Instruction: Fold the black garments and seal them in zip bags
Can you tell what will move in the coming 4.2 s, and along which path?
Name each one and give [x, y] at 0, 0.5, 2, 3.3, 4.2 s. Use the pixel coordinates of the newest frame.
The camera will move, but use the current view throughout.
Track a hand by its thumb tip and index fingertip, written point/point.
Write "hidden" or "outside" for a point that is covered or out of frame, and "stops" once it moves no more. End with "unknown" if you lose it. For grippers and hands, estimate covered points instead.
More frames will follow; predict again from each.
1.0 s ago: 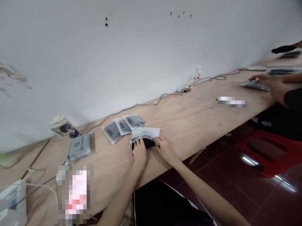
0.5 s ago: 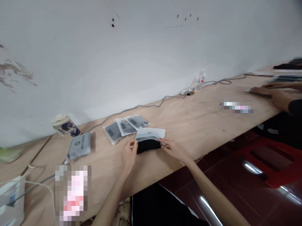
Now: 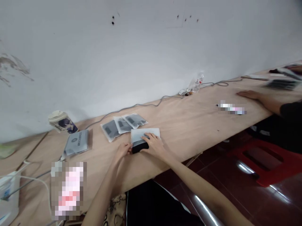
frosted zip bag with logo: [144, 136] [145, 145] [151, 152] [152, 152] [152, 154]
left hand: [135, 144]/[132, 149] [132, 152]/[132, 157] [134, 145]/[132, 149] [138, 140]/[135, 145] [147, 166]/[147, 173]
right hand: [142, 151]/[141, 138] [143, 153]/[144, 145] [132, 143]/[133, 145] [134, 140]/[134, 142] [133, 144]/[132, 146]

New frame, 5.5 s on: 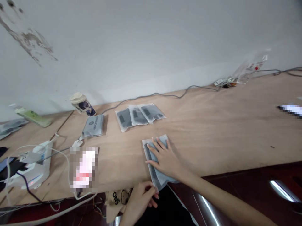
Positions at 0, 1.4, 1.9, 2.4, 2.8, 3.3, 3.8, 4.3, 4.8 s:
frosted zip bag with logo: [159, 162] [108, 152] [114, 123] stops
frosted zip bag: [124, 119] [124, 119] [130, 117] [133, 135] [138, 156] [141, 167] [148, 164] [148, 165] [159, 154]
black garment: hidden hidden hidden hidden hidden [141, 160] [147, 157] [147, 157] [141, 158]
left hand: [157, 188]/[158, 195] [101, 152]/[99, 152] [110, 121]/[108, 123] [131, 134]/[133, 143] [144, 173]/[145, 179] [127, 162]/[129, 167] [128, 143]/[129, 148] [136, 160]/[135, 160] [142, 154]/[141, 151]
right hand: [147, 164]/[147, 147] [124, 127]/[120, 123] [137, 108]/[134, 112] [143, 138]/[135, 132] [141, 168]/[141, 172] [148, 187]/[144, 195] [148, 185]/[145, 192] [155, 143]/[155, 142] [167, 137]/[165, 140]

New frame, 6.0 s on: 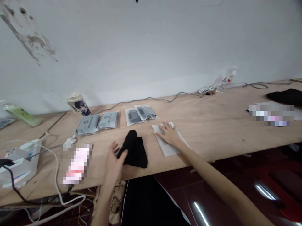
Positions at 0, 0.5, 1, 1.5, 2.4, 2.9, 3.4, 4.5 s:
frosted zip bag: [170, 139] [186, 131] stops
black garment: [134, 151] [126, 150] [133, 139] [138, 152] [138, 151] [136, 142] [134, 142] [131, 140]
left hand: [125, 149]/[116, 141] [123, 150]/[119, 144] [106, 147]/[95, 142] [93, 139]/[96, 136] [116, 178]/[117, 180] [110, 157]/[108, 158] [113, 137]/[108, 140] [138, 147]/[135, 136]
right hand: [156, 133]/[159, 125] [134, 149]/[139, 142] [158, 128]/[160, 128] [172, 166]/[174, 168] [169, 162]/[168, 161] [164, 133]/[163, 131] [155, 126]/[155, 125] [153, 128]/[155, 126]

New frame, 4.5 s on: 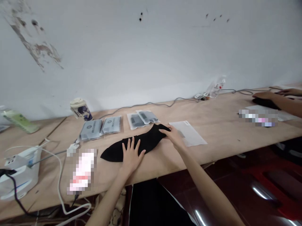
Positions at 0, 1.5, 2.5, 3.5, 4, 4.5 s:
black garment: [136, 144] [136, 143] [152, 141] [151, 143] [148, 139] [139, 145]
left hand: [144, 150]/[140, 140] [136, 146]/[134, 136] [139, 145]/[136, 144] [135, 149]/[131, 149] [150, 154]/[151, 144] [133, 154]/[136, 151]

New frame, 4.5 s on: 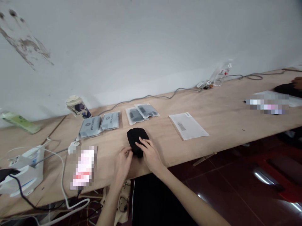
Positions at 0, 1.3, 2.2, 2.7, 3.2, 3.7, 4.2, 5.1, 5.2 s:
frosted zip bag: [188, 126] [188, 126] [188, 126] [188, 126] [188, 126] [188, 126] [181, 123] [155, 133] [155, 133]
black garment: [138, 141] [138, 151] [144, 142] [146, 144] [154, 157] [160, 156] [151, 148] [163, 159] [164, 160]
left hand: [131, 150]/[134, 147] [138, 131]/[137, 136] [148, 148]/[149, 133] [144, 149]/[143, 141] [137, 152]/[149, 138] [154, 158]/[165, 152] [143, 151]/[150, 140] [155, 166]/[167, 158] [156, 164]/[166, 155]
right hand: [145, 150]/[135, 144] [141, 149]/[142, 141] [147, 147]/[144, 138] [150, 146]/[148, 138] [154, 144]/[148, 142] [149, 135]/[149, 141] [174, 128]/[172, 131] [158, 138]/[153, 137] [158, 139]/[153, 137]

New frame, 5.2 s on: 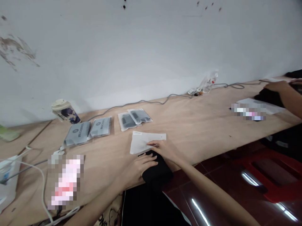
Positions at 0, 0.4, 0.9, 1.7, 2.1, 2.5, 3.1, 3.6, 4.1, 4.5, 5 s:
frosted zip bag: [147, 141] [155, 137] [150, 137] [151, 132] [150, 131] [149, 130] [153, 130] [153, 130] [150, 131] [147, 134] [148, 134]
black garment: [156, 169] [151, 157] [152, 159] [153, 143] [153, 142] [155, 137] [154, 137] [152, 137] [154, 137] stops
left hand: [148, 175]/[158, 165] [143, 159]/[150, 150] [148, 156]/[156, 155] [145, 145]/[151, 137] [147, 141]/[151, 136] [147, 140]/[150, 132] [145, 142]/[146, 133] [140, 140]/[143, 137] [144, 141]/[146, 141] [150, 142]/[142, 131] [146, 141]/[146, 133]
right hand: [150, 147]/[145, 145] [157, 149]/[152, 143] [152, 143]/[145, 140] [164, 144]/[160, 140] [162, 138]/[154, 134] [158, 144]/[157, 131] [160, 139]/[158, 129] [163, 139]/[156, 134] [163, 138]/[157, 134] [158, 137]/[153, 131] [158, 135]/[156, 130]

